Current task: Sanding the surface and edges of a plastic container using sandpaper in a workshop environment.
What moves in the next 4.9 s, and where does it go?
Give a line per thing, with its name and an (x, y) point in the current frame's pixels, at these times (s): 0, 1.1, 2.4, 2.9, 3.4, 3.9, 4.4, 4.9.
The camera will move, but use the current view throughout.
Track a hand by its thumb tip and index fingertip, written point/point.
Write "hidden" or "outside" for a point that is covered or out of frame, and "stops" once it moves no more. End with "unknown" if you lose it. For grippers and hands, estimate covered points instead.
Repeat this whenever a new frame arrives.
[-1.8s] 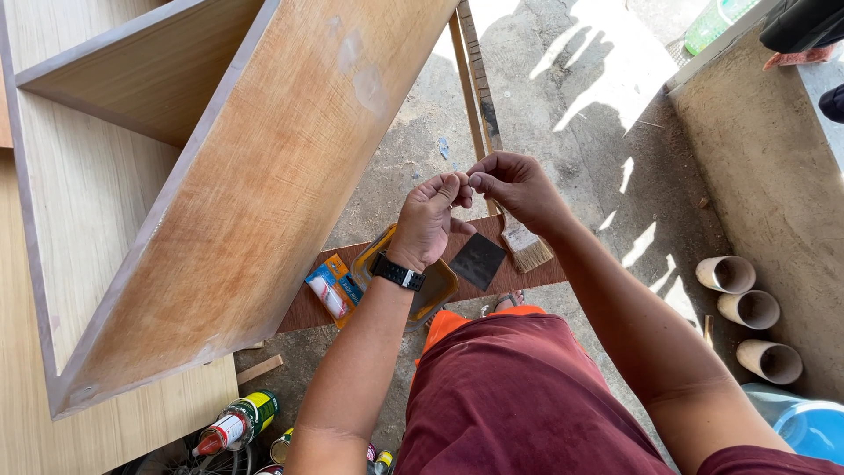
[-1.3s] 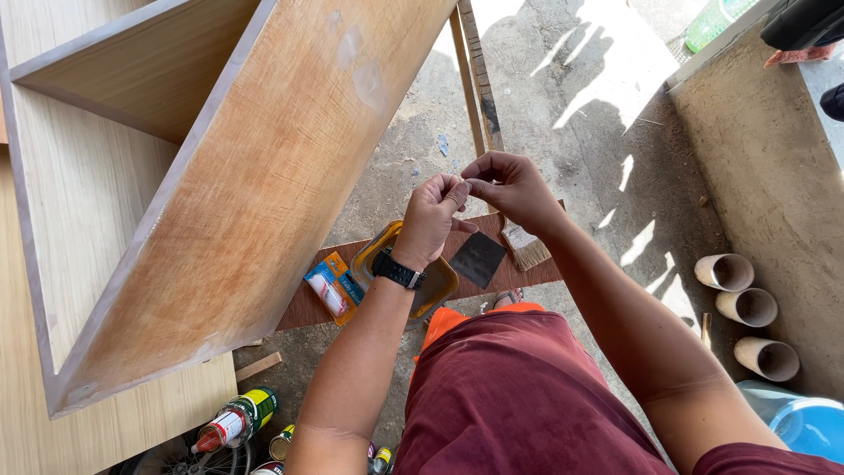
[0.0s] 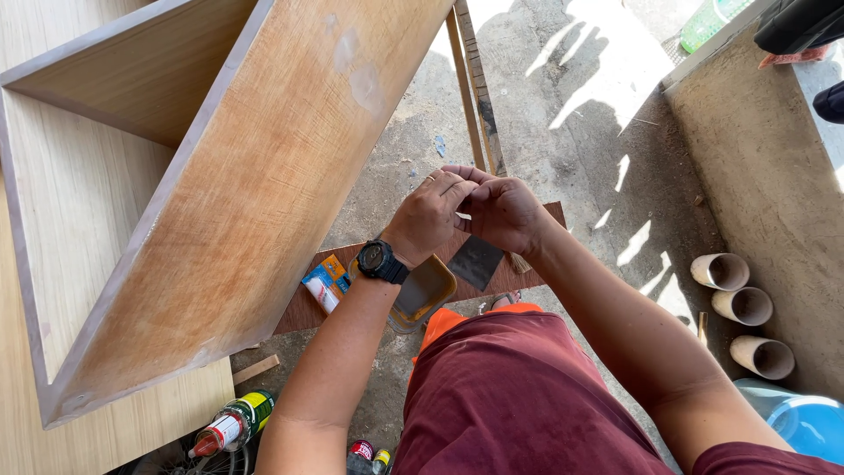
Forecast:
translucent plastic container with yellow paint stains: (411, 278) (411, 278) (411, 278) (411, 278) (403, 272) (383, 261) (407, 256) (420, 265)
left hand: (469, 201)/(479, 181) (462, 192)/(474, 188) (421, 217)/(402, 208) (414, 229)/(412, 232) (358, 264)/(367, 282) (360, 275)/(357, 253) (378, 267)/(368, 242) (380, 274)/(367, 251)
right hand: (473, 200)/(440, 172) (470, 197)/(446, 169) (419, 218)/(426, 219) (444, 220)/(449, 250) (450, 265)/(448, 250) (437, 265)/(434, 255) (393, 299)/(394, 299) (392, 302)/(399, 302)

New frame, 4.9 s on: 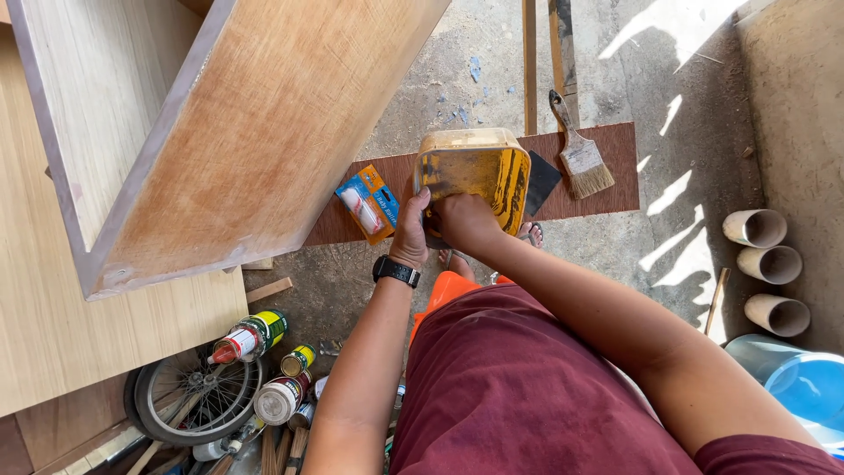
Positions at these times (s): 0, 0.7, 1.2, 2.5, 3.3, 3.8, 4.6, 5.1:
translucent plastic container with yellow paint stains: (473, 182) (476, 182) (470, 181) (467, 190) (482, 198) (482, 200) (480, 200) (481, 188)
left hand: (428, 189)/(412, 164) (435, 186)/(422, 170) (424, 182)/(441, 173) (431, 187)/(437, 185) (446, 191)/(447, 207) (446, 193)/(447, 207) (440, 195)/(444, 210) (447, 191)/(439, 198)
right hand: (437, 221)/(444, 222) (433, 221)/(441, 217) (432, 224)/(438, 216) (444, 229)/(443, 218) (441, 225)/(451, 218) (449, 205)/(455, 204) (448, 194)/(458, 195) (445, 182)/(458, 179)

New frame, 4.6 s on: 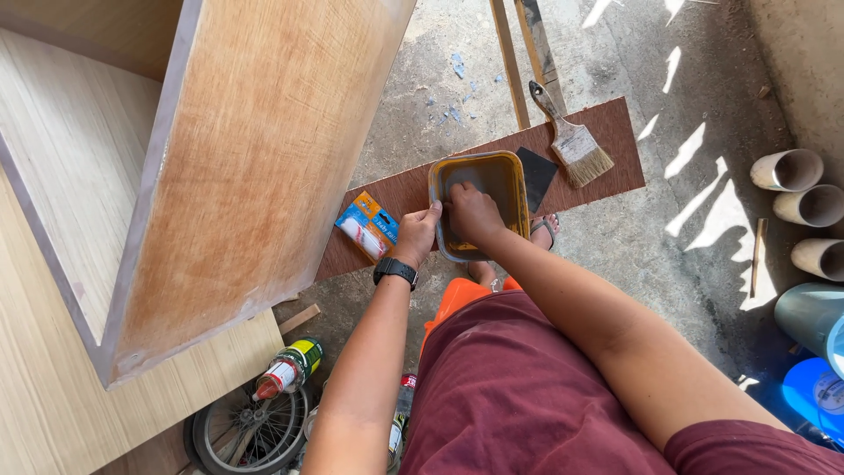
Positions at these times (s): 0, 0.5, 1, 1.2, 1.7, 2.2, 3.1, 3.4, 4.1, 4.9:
left hand: (439, 206)/(446, 220) (443, 204)/(438, 210) (444, 198)/(434, 205) (438, 198)/(438, 204) (437, 194)/(439, 198) (434, 188)/(424, 179) (425, 170)/(429, 166) stops
right hand: (446, 204)/(457, 203) (441, 193)/(453, 187) (440, 183)/(447, 178) (442, 181)/(447, 175) (436, 130)/(440, 129) (445, 168)/(443, 166) (437, 186)/(447, 182) (437, 176)/(447, 172) (453, 162)/(449, 166) (447, 200)/(449, 189)

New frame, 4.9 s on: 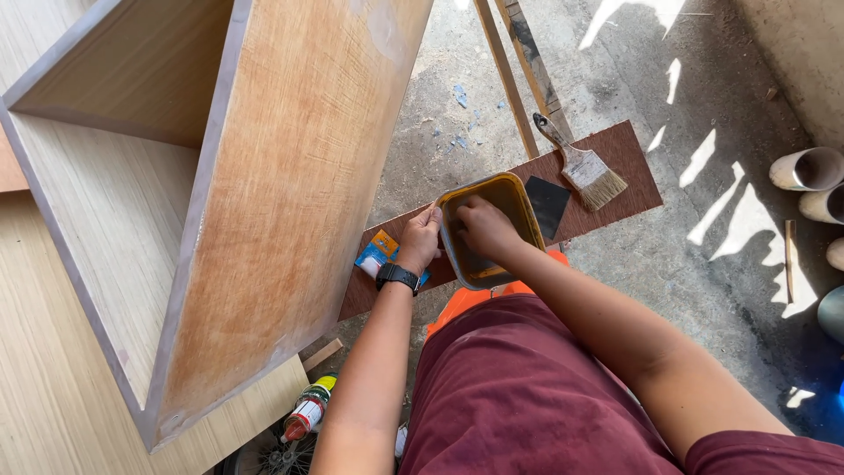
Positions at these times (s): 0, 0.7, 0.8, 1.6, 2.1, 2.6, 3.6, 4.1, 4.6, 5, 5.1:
right hand: (461, 234)/(461, 223) (456, 223)/(458, 217) (456, 213)/(459, 208) (454, 198)/(463, 202) (465, 180)/(461, 181) (448, 175)/(446, 173) (448, 209)/(454, 208) (451, 202)/(461, 203) (450, 202)/(463, 203) (455, 206)/(462, 206) (459, 208)/(466, 205)

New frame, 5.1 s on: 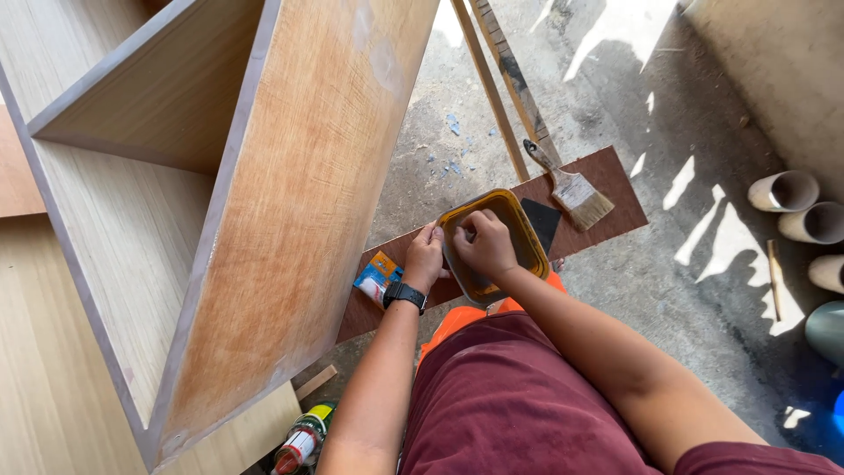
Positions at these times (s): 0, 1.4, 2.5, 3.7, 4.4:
left hand: (439, 227)/(441, 220) (431, 247)/(435, 246) stops
right hand: (457, 231)/(463, 229) (440, 246)/(443, 247) (440, 244)/(444, 245) (442, 240)/(447, 239) (441, 233)/(449, 236)

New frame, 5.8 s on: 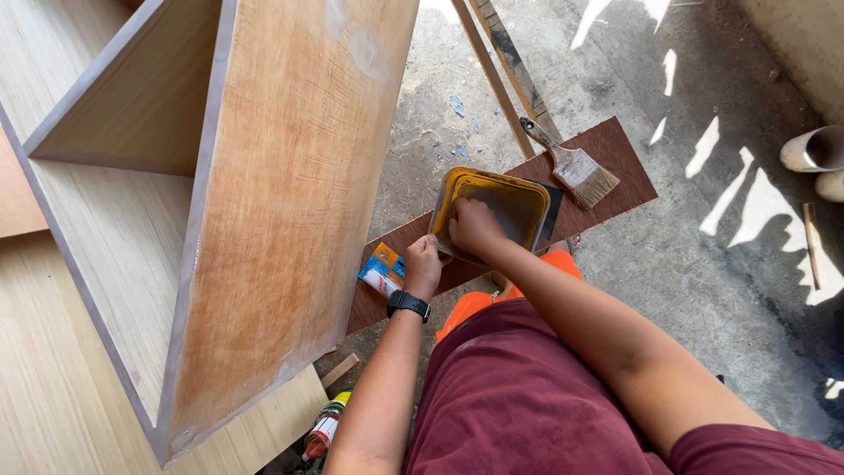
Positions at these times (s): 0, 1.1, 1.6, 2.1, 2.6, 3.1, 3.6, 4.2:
left hand: (430, 237)/(441, 236) (430, 238)/(429, 231) (438, 238)/(443, 228) (437, 238)/(445, 239) (438, 238)/(447, 239) (438, 238)/(443, 220) (438, 239)/(443, 224) (439, 239)/(439, 213)
right hand: (452, 220)/(458, 220) (448, 157)/(444, 160) (450, 236)/(449, 239) (446, 229)/(457, 230) (450, 205)/(463, 204) (449, 229)/(453, 227) (447, 218)/(459, 217) (449, 219)/(456, 219)

